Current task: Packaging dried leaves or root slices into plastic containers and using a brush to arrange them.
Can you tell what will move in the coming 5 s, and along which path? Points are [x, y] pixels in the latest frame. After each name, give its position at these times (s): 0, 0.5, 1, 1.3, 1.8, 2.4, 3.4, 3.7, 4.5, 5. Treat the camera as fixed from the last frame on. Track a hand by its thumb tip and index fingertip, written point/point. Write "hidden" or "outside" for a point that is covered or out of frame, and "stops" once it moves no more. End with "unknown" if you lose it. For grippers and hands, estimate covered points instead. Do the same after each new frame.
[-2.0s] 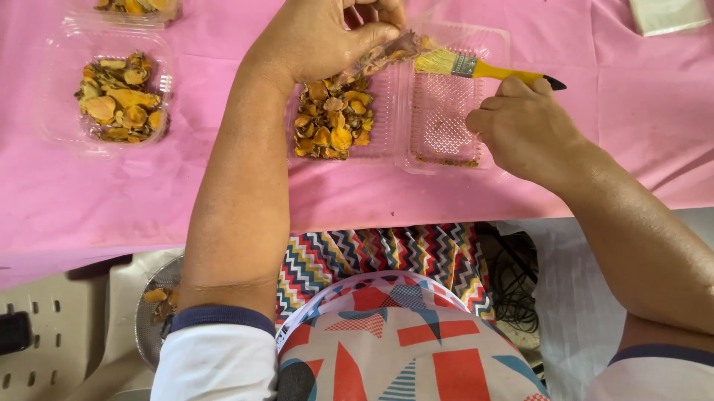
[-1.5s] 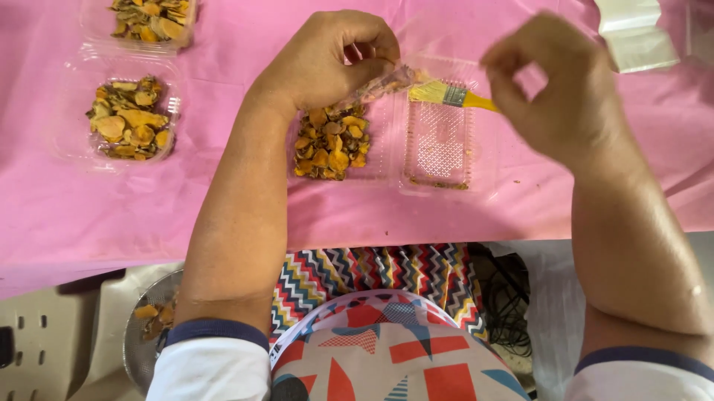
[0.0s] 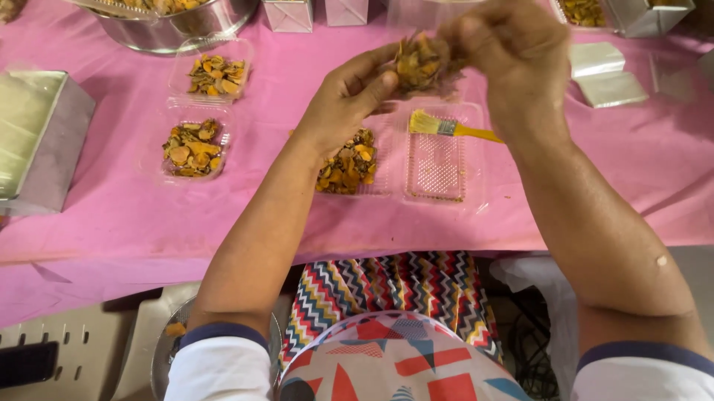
small plastic bag filled with root slices: [422, 62] [413, 99] [410, 118] [401, 124] [351, 148] [190, 346] hidden hidden [220, 337] [220, 337]
left hand: [395, 79]/[403, 46] [387, 71]/[400, 59] [403, 96]/[409, 90] [403, 115]/[398, 80] [351, 121]/[350, 113] [165, 343]/[182, 334] unknown
right hand: [465, 14]/[460, 23] [436, 81]/[427, 63] [448, 96]/[422, 97] [423, 97]/[398, 80] [394, 134]/[386, 114] [515, 160]/[496, 144] [548, 177]/[530, 172] [560, 168]/[539, 164] [643, 84]/[652, 92] unknown

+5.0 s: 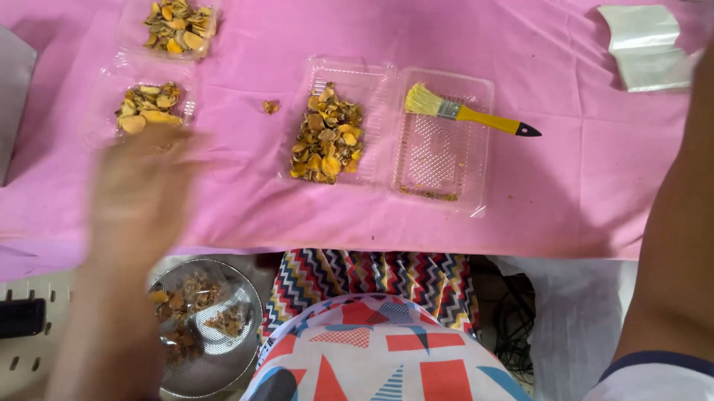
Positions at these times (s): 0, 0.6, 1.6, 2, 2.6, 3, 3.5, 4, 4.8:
yellow paintbrush: [472, 115] [472, 115] [472, 115] [472, 115] [328, 123] [386, 67] [502, 113] [495, 105] [498, 152]
left hand: [176, 164]/[172, 142] [275, 91]/[328, 72] [343, 207]/[378, 183] [361, 205]/[376, 198] [381, 204]/[394, 203] [380, 201]/[387, 204] [375, 198]/[391, 194] [389, 202]/[390, 188] [385, 201]/[385, 195]

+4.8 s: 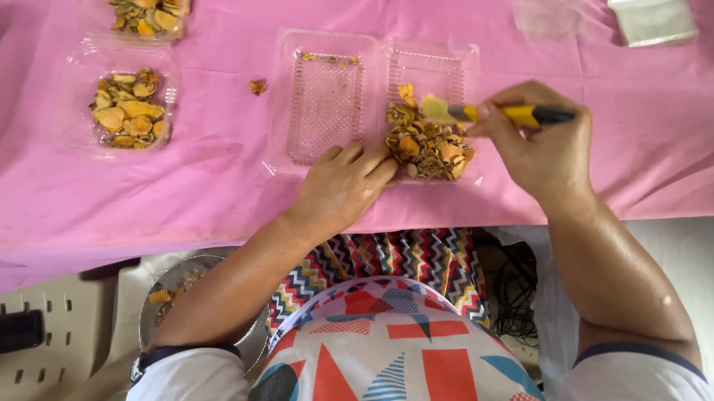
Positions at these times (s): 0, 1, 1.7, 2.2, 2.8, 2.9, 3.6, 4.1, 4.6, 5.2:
yellow paintbrush: [499, 114] [521, 128] [564, 146] [595, 143] [552, 151] [525, 161] [578, 132] [613, 157] [588, 162] [585, 164]
long orange root slice: [407, 96] [407, 96] hidden hidden [443, 120] [437, 104] [458, 79] [416, 70] hidden hidden
left hand: [387, 174]/[387, 168] [397, 192]/[408, 142] [419, 120]/[411, 127] [427, 140]/[433, 134] [434, 110]/[442, 111] [435, 106]/[444, 107] [452, 57]/[457, 55] [417, 52]/[420, 62] [387, 103]/[396, 117] [390, 110]/[404, 120]
right hand: [477, 104]/[482, 108] [485, 117]/[491, 122] [539, 119]/[539, 122] [584, 117]/[584, 122] [542, 138]/[542, 136] [518, 145]/[516, 145] [582, 106]/[576, 114] [626, 139]/[615, 148] [590, 141]/[584, 146] [586, 137]/[578, 143]

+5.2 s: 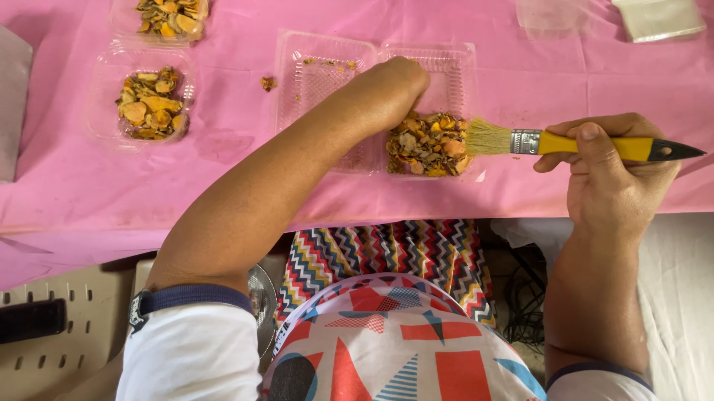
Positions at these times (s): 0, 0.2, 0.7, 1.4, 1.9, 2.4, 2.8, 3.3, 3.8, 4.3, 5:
yellow paintbrush: [578, 145] [577, 147] [537, 140] [586, 138] [589, 146] [594, 150] [600, 155] [551, 161] [577, 157] [587, 169] [575, 173]
small orange root slice: hidden [431, 104] [460, 93] [432, 59] [442, 65] stops
round pale orange root slice: [453, 147] [453, 147] [453, 147] [453, 147] [453, 147] [453, 147] [454, 137] [456, 124] [451, 64] [430, 75] [430, 75]
left hand: [396, 106]/[410, 115] [415, 110]/[423, 114] [441, 103]/[445, 94] [415, 63]/[410, 67] [402, 59]/[418, 53] [439, 119]/[442, 127] [435, 138]/[443, 151] [452, 131]/[454, 133] [443, 67]/[441, 68] [392, 74]/[400, 81] [403, 121]/[408, 112]
right hand: [585, 126]/[578, 133] [580, 133]/[573, 132] [559, 135]/[552, 130] [600, 124]/[595, 131] [601, 133]/[592, 138] [608, 136]/[599, 143] [619, 143]/[612, 151] [563, 152]/[563, 157] [594, 143]/[589, 152] [604, 153]/[598, 165] [591, 158]/[582, 169]

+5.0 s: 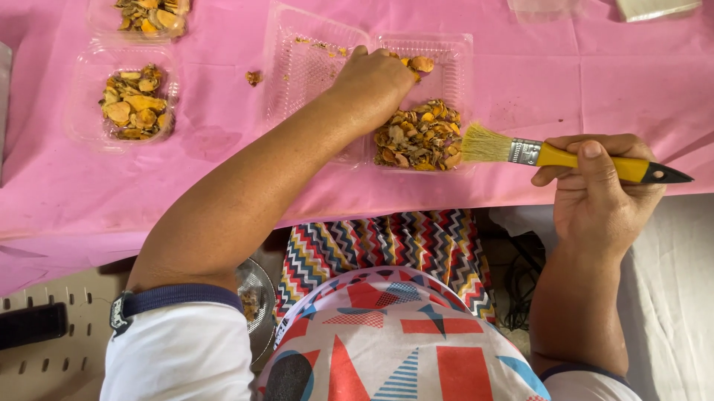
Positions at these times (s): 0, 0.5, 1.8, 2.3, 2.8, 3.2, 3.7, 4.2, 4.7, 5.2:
yellow paintbrush: [571, 159] [568, 161] [545, 147] [569, 149] [571, 158] [499, 161] [528, 122] [547, 117] [520, 138] [558, 132]
brown-edged orange root slice: hidden hidden hidden hidden hidden [427, 76] [439, 89] [457, 87] [441, 79] [406, 55]
left hand: [396, 112]/[401, 102] [398, 106]/[396, 103] [418, 54]/[422, 52] [435, 86]/[429, 98] [424, 92]/[418, 105] [419, 72]/[422, 83] [436, 76]/[436, 84] [451, 91]/[454, 82] [435, 80]/[437, 74] [396, 53]/[406, 57]
right hand: [587, 143]/[579, 154] [583, 145]/[580, 156] [542, 138]/[547, 139] [568, 141]/[571, 143] [568, 152]/[575, 153] [492, 159]/[494, 157] [535, 119]/[535, 117] [557, 114]/[559, 110] [516, 127]/[520, 136] [561, 121]/[560, 123]

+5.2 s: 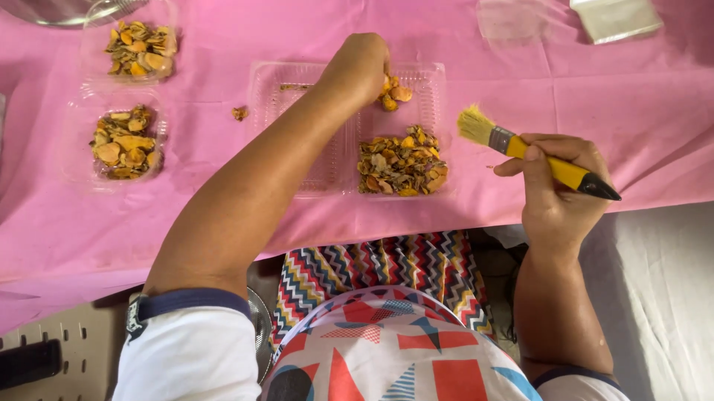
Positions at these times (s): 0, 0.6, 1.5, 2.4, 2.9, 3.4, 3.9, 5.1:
yellow paintbrush: [533, 155] [541, 164] [541, 181] [546, 165] [558, 173] [574, 180] [562, 179] [549, 167]
dark brown root slice: hidden hidden [443, 147] [403, 81] [399, 81] stops
left hand: [378, 80]/[387, 84] [422, 164]/[430, 173] [426, 149]/[435, 159] [399, 86]/[394, 88] [379, 93]/[379, 95] [415, 169]/[429, 175] [438, 153]/[431, 159] [381, 77]/[380, 83]
right hand: [535, 144]/[535, 146] [541, 156]/[546, 159] [547, 175]/[549, 172] [553, 157]/[554, 161] [563, 164]/[563, 170] [589, 172]/[587, 179] [575, 172]/[576, 176] [555, 158]/[554, 163]

